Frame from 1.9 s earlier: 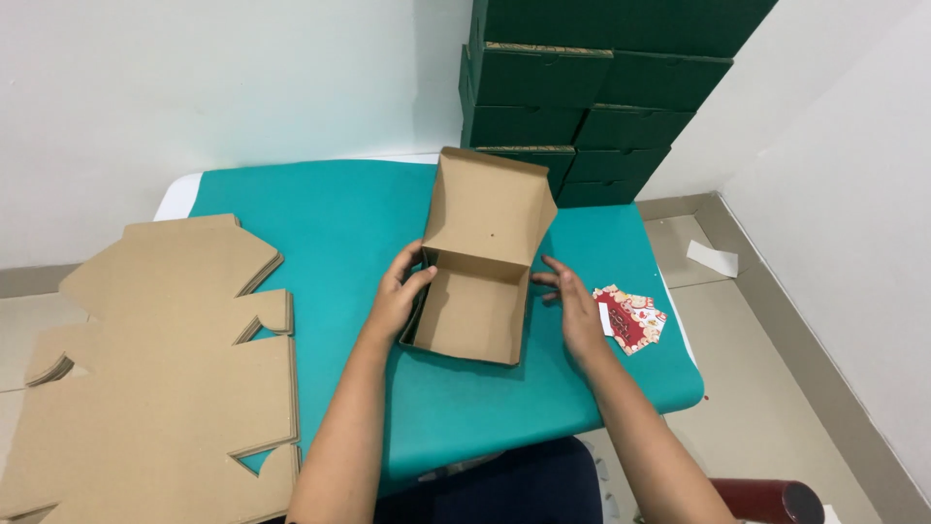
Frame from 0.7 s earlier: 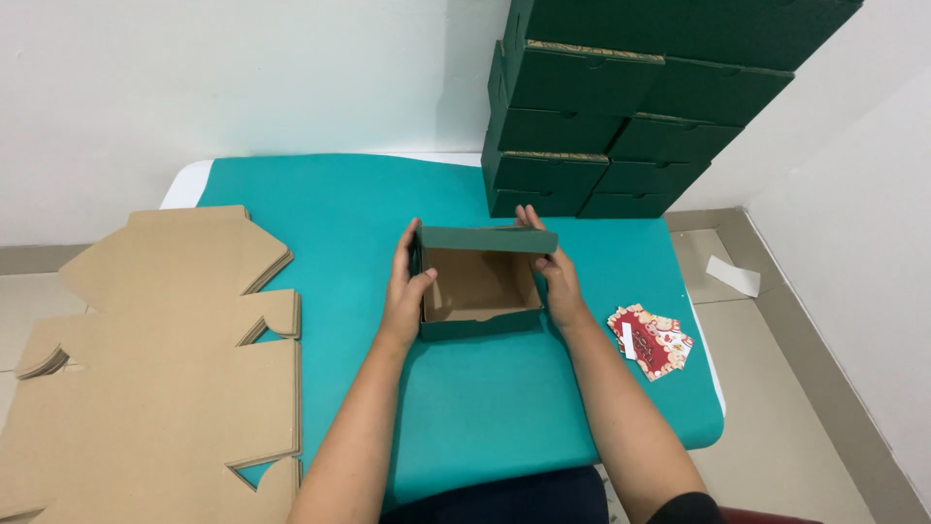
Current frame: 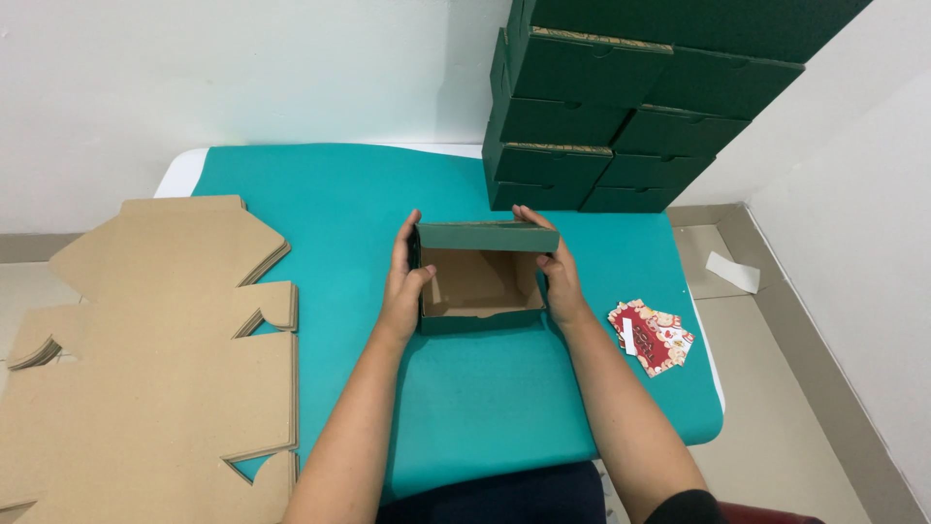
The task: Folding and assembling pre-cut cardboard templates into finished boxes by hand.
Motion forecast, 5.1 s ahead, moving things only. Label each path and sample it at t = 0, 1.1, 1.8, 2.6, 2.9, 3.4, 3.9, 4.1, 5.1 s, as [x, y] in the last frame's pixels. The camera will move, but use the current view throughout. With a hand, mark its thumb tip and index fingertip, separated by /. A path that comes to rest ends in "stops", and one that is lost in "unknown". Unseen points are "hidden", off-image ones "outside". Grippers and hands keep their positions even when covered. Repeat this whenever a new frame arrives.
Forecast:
green cardboard box with leaf pattern: [483, 277] [482, 278] [482, 274] [481, 274] [480, 274] [476, 271] [478, 269] [473, 269] [475, 259]
left hand: [434, 264]/[416, 208] [434, 264]/[415, 207] [431, 263]/[419, 205] [428, 266]/[421, 205] [424, 260]/[422, 202] [413, 259]/[414, 202] [418, 256]/[412, 206] [411, 262]/[409, 216] [433, 278]/[424, 214]
right hand: [537, 256]/[521, 208] [527, 261]/[514, 219] [534, 274]/[510, 221] [533, 271]/[510, 220] [533, 273]/[509, 220] [532, 272]/[509, 221] [533, 270]/[512, 219] [528, 269]/[508, 222] [521, 253]/[513, 213]

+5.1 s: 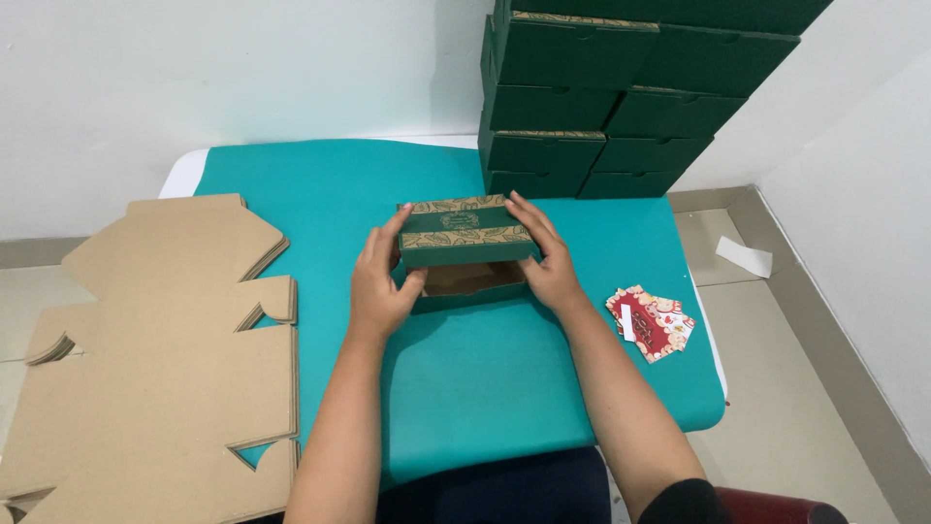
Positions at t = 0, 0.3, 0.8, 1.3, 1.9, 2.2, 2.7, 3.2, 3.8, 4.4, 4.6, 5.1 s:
green cardboard box with leaf pattern: [465, 249] [465, 247] [462, 245] [462, 243] [461, 245] [461, 244] [433, 221] [435, 197] [431, 147] [429, 163] stops
die-cut cardboard box template: [163, 358] [163, 358] [163, 358] [163, 358] [163, 358] [163, 358] [163, 358] [163, 358] [163, 358] [163, 358] [149, 382] [156, 380]
left hand: [423, 269]/[412, 206] [432, 273]/[415, 215] [434, 273]/[421, 223] [460, 296]/[446, 237] [456, 293]/[424, 218] [463, 294]/[430, 228] [424, 255]/[390, 219] [416, 243]/[407, 207] [414, 190]/[411, 156] [114, 441]/[106, 396] outside/[33, 508] outside
right hand: [513, 242]/[503, 202] [497, 275]/[501, 205] [491, 268]/[487, 233] [506, 248]/[484, 230] [497, 261]/[494, 208] [478, 282]/[491, 212] [479, 266]/[475, 227] [485, 234]/[470, 220] [470, 199]/[462, 165] [275, 520]/[248, 463] [273, 514]/[251, 476] [294, 498]/[246, 483]

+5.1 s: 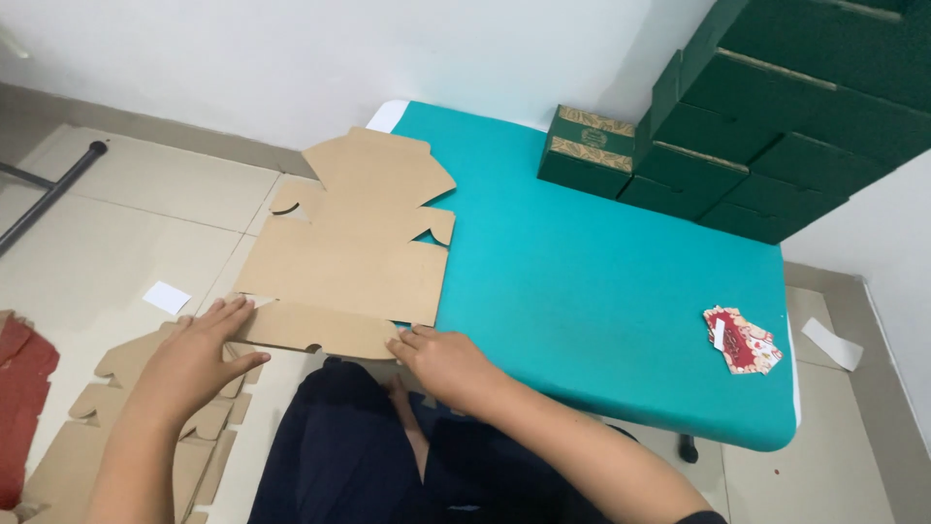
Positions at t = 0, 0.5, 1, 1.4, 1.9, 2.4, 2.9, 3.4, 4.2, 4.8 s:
die-cut cardboard box template: [354, 245] [428, 251] [576, 287] [574, 289] [566, 287] [569, 286] [592, 296] [578, 291] stops
left hand: [264, 357]/[251, 303] [344, 314]/[350, 306] [508, 344]/[514, 320] [543, 422]/[557, 356] [522, 407]/[533, 349] [526, 404]/[541, 351] [565, 430]/[577, 413] [582, 400]/[578, 344] [573, 420]/[567, 338] [567, 423]/[567, 336]
right hand: [418, 365]/[389, 340] [535, 329]/[521, 308] [646, 392]/[643, 382] [569, 376]/[565, 345] [602, 390]/[614, 360] [590, 381]/[567, 356] [642, 346]/[622, 339] [600, 279]/[598, 268] [583, 358]/[581, 342] [627, 369]/[620, 353]

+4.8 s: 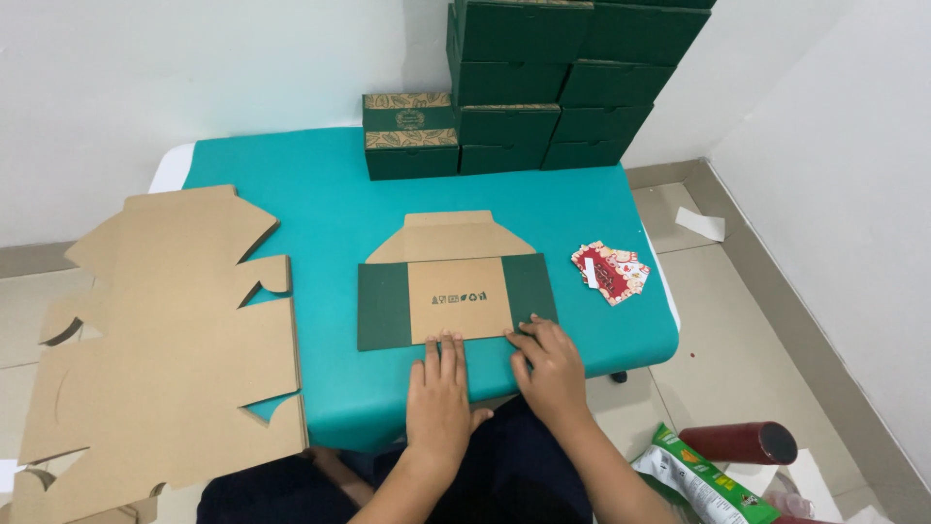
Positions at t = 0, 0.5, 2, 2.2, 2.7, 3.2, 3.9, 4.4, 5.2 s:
die-cut cardboard box template: [455, 287] [457, 286] [453, 288] [447, 271] [451, 268] [451, 271] [453, 267] [471, 199] [450, 298]
left hand: [491, 416]/[457, 333] [493, 398]/[459, 336] [449, 362]/[408, 313] [480, 367]/[446, 311] [481, 370]/[445, 313] [476, 366]/[429, 311] [469, 376]/[431, 324] [424, 359]/[385, 310] [359, 378]/[328, 338]
right hand: [519, 347]/[508, 333] [472, 350]/[463, 336] [498, 311]/[516, 306] [491, 300]/[496, 260] [465, 339]/[452, 326] [488, 333]/[478, 326] [534, 229]/[552, 216] [522, 305]/[521, 290] [434, 382]/[405, 358]

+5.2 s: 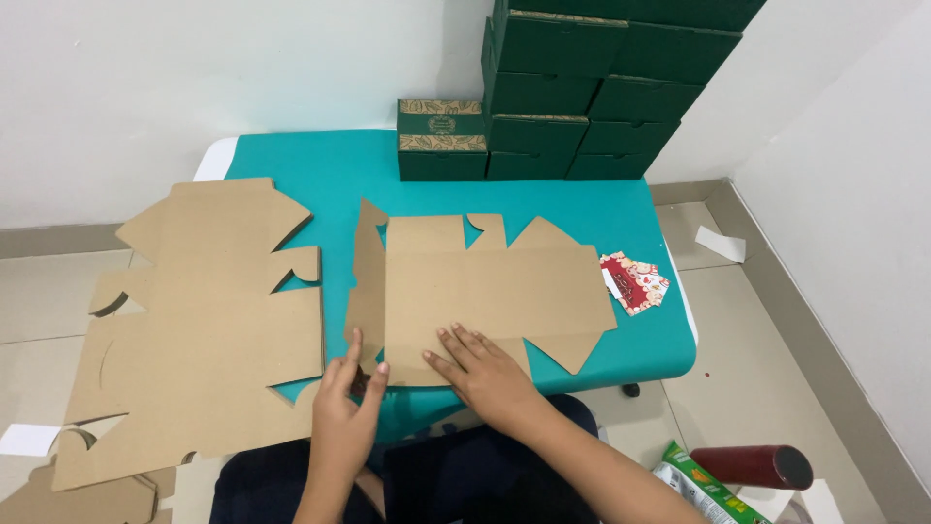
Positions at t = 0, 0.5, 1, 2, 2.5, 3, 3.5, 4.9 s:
left hand: [383, 366]/[355, 326] [396, 366]/[362, 323] [376, 373]/[368, 338] [361, 372]/[376, 339] [398, 382]/[378, 330] [419, 378]/[398, 332] [419, 376]/[398, 333] [407, 374]/[395, 333]
right hand: [452, 378]/[425, 352] [431, 398]/[423, 356] [384, 377]/[378, 345] [407, 408]/[397, 347] [411, 319]/[429, 286] [434, 340]/[422, 319] [417, 367]/[411, 340] [502, 330]/[502, 322]

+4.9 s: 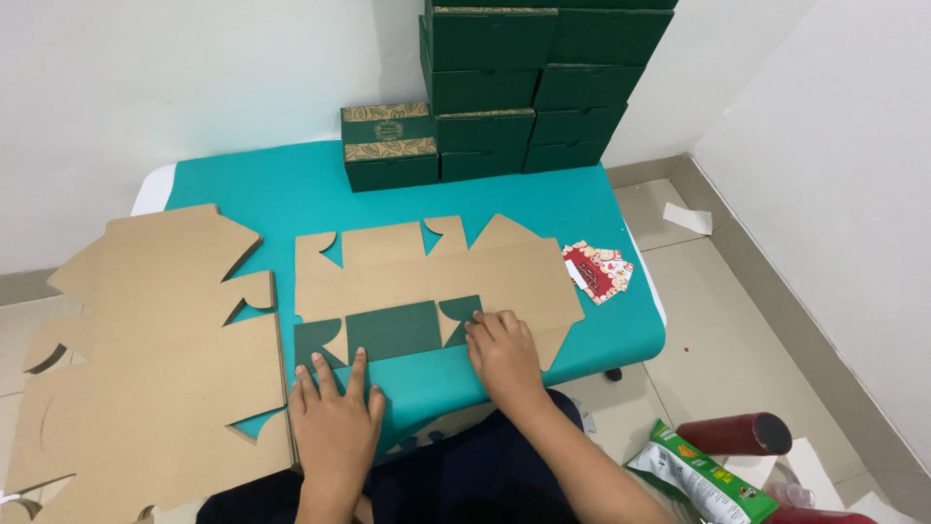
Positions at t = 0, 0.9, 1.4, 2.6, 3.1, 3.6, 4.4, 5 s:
die-cut cardboard box template: [436, 288] [434, 291] [433, 290] [431, 289] [426, 288] [422, 287] [461, 294] [460, 331]
left hand: [376, 391]/[360, 350] [466, 379]/[443, 328] [486, 374]/[463, 326] [519, 395]/[495, 325] [518, 404]/[496, 325] [523, 405]/[499, 324] [511, 424]/[510, 394] [378, 442]/[396, 373]
right hand: [468, 335]/[468, 326] [461, 365]/[451, 334] [524, 353]/[513, 329] [549, 341]/[544, 326] [540, 337]/[551, 306] [505, 280]/[521, 252] [562, 255]/[568, 268] [536, 399]/[518, 392]

